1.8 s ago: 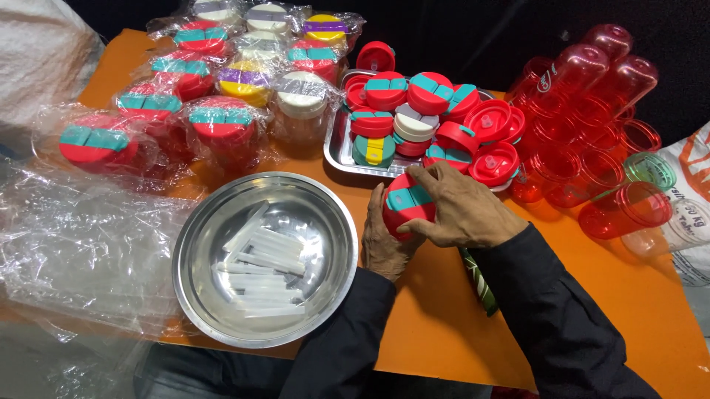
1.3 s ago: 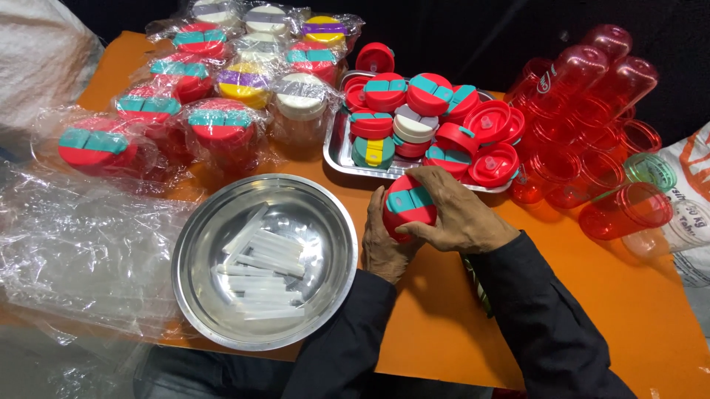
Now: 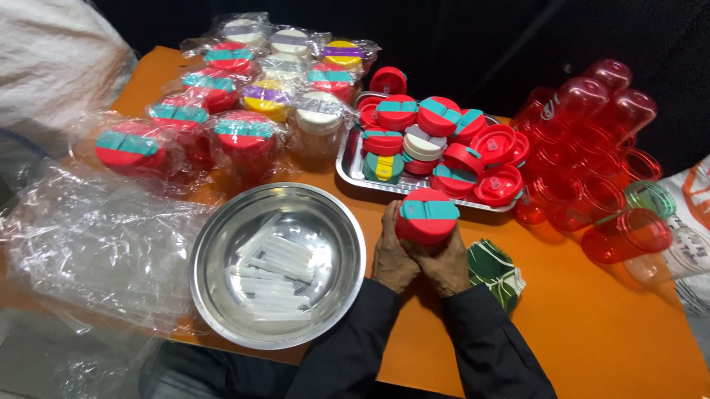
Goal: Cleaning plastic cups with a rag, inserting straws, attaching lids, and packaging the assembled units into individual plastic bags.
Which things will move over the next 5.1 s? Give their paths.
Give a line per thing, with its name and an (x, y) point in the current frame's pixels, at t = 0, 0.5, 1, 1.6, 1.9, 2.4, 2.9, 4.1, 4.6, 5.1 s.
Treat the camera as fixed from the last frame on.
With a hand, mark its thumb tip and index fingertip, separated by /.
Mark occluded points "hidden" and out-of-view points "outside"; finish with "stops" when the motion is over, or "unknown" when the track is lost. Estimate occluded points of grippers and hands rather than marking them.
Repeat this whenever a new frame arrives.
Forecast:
red plastic cup with red and teal lid: (426, 224) (451, 219) stops
clear plastic bag: hidden hidden hidden hidden hidden (100, 256) (100, 256) (217, 181) (314, 189) (351, 243)
left hand: (425, 248)/(395, 202) (435, 253)/(420, 220) (423, 264)/(418, 246) (417, 278)/(416, 261) (396, 315)/(394, 315) (170, 309)/(166, 282) (163, 265)/(153, 254) (200, 254)/(174, 239) (191, 257)/(183, 242) (234, 302)/(268, 286)
right hand: (403, 249)/(442, 208) (425, 224)/(474, 205) (428, 256)/(464, 230) (429, 272)/(454, 250) (415, 286)/(425, 264) (239, 283)/(235, 245) (189, 282)/(190, 249) (301, 170)/(312, 161) (349, 147)/(362, 120) (393, 196)/(419, 172)

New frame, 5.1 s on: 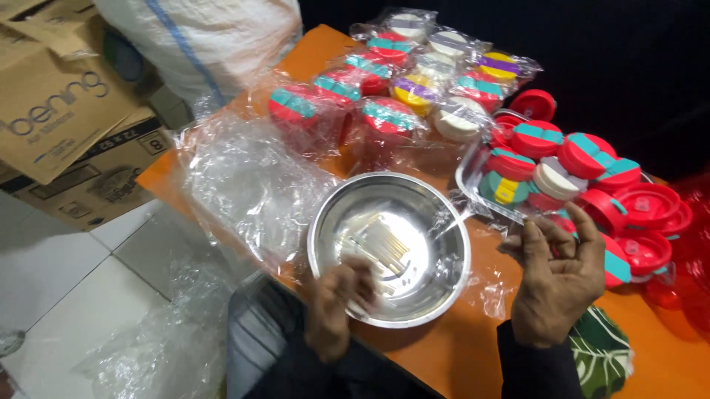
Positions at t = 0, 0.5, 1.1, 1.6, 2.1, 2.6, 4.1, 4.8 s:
clear plastic bag: (477, 255) (458, 309) (487, 346) (498, 356) (495, 358) (496, 357) (513, 348) (535, 326)
left hand: (345, 268)/(372, 265) (407, 236)/(406, 226) (456, 293)/(461, 293) (452, 288)/(456, 293) (452, 286)/(457, 284) (460, 280)/(467, 272) (474, 314)/(472, 291) outside/(556, 331)
right hand: (531, 223)/(569, 208) (531, 343)/(543, 325) (534, 344)/(589, 297) (557, 318)/(549, 318) (556, 319)/(543, 313) (596, 339)/(529, 314) (596, 318)/(582, 311) (591, 319)/(568, 346)

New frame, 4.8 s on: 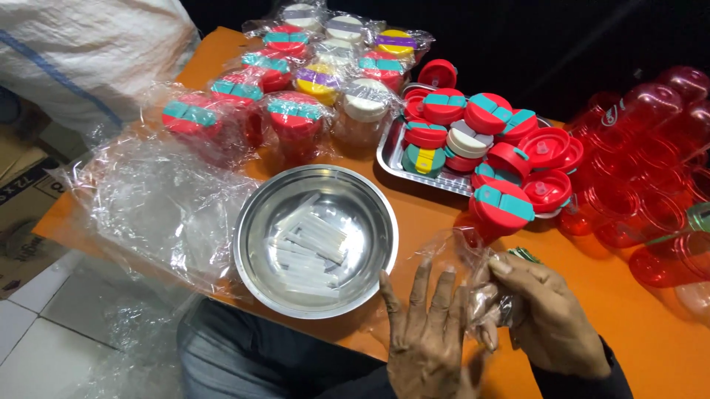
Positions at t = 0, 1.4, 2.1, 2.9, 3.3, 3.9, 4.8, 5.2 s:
clear plastic bag: (438, 283) (431, 297) (441, 308) (411, 293) (426, 277) (439, 279) (434, 298) (444, 306)
left hand: (497, 352)/(466, 281) (411, 251)/(416, 247) (408, 242)/(412, 234) (331, 211)/(329, 207) (376, 241)/(359, 229) (458, 314)/(456, 292) (405, 294)/(427, 264) (418, 279)/(428, 284)
right hand: (494, 263)/(481, 293) (482, 258)/(470, 244) (513, 257)/(499, 259) (457, 305)/(455, 290) (406, 339)/(415, 295) (467, 346)/(465, 319) (449, 300)/(453, 269) (465, 304)/(463, 267)

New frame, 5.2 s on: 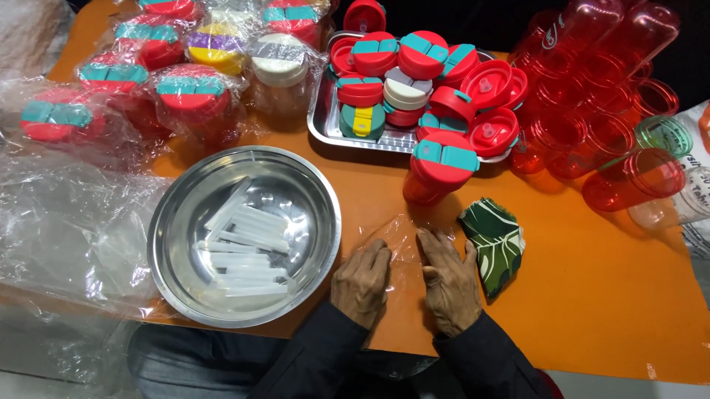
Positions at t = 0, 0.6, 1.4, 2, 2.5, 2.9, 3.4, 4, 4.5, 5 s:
red plastic cup with red and teal lid: (438, 170) (438, 170) (434, 176) (412, 230) (412, 243) (421, 241) (413, 244) (408, 255) (420, 225) (411, 231)
clear plastic bag: (404, 277) (405, 277) (406, 282) (412, 295) (411, 305) (415, 305) (410, 305) (400, 290) (410, 260) (402, 240)
left hand: (373, 254)/(384, 257) (378, 260)/(386, 263) (386, 262)/(383, 274) (397, 275)/(390, 259) (407, 284)/(372, 220) (430, 274)/(373, 210) (434, 277)/(372, 193) (439, 294)/(361, 198) (441, 281)/(378, 179) (439, 273)/(365, 175)
right hand: (425, 271)/(420, 231) (440, 230)/(466, 200) (432, 197)/(435, 134) (402, 248)/(411, 181) (406, 269)/(401, 196) (408, 267)/(415, 192) (402, 279)/(412, 192) (408, 301)/(407, 200) (411, 250)/(428, 155) (403, 260)/(418, 164)

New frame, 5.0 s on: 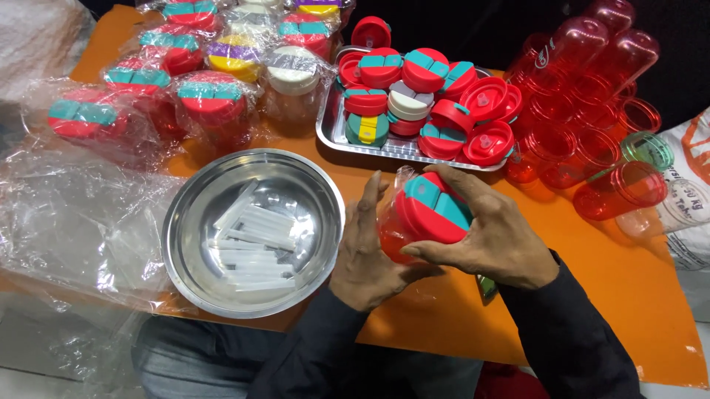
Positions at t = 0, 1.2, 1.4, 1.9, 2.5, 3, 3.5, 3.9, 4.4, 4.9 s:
red plastic cup with red and teal lid: (425, 218) (409, 232) (410, 230) (409, 254) stops
left hand: (442, 270)/(375, 177) (400, 215)/(390, 195) (402, 215)/(391, 196) (396, 203)/(378, 189) (385, 174)/(381, 165) (401, 172)/(396, 172) (412, 169)/(415, 165) (410, 171)/(408, 173) (424, 179)/(418, 167) (393, 250)/(445, 196)
right hand: (410, 256)/(424, 167) (439, 201)/(437, 182) (438, 196)/(429, 198) (466, 179)/(447, 178) (469, 181)/(478, 166) (408, 252)/(401, 226) (411, 273)/(424, 245) (430, 267)/(427, 250) (420, 276)/(428, 254) (489, 299)/(455, 219)

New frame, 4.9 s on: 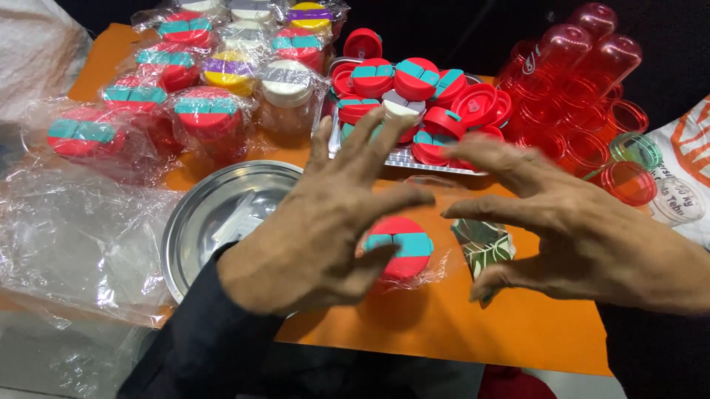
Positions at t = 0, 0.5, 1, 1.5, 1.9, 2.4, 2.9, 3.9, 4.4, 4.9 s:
clear plastic bag: (410, 242) (408, 246) (412, 241) (418, 228) (416, 231) (420, 227) (420, 225) (412, 229) (409, 241) (408, 253)
left hand: (384, 252)/(431, 197) (354, 231)/(352, 245) (368, 237)/(355, 228) (364, 233)/(357, 224) (357, 218)/(359, 219) (372, 267)/(328, 141) (413, 266)/(382, 165) (406, 241)/(399, 206) (402, 233)/(400, 234) (383, 244)/(392, 249)
right hand: (478, 296)/(443, 219) (499, 236)/(479, 236) (497, 243)/(494, 238) (505, 233)/(490, 226) (521, 237)/(505, 214) (553, 284)/(593, 136) (428, 280)/(476, 165) (423, 253)/(444, 189) (430, 245)/(424, 235) (435, 250)/(430, 256)

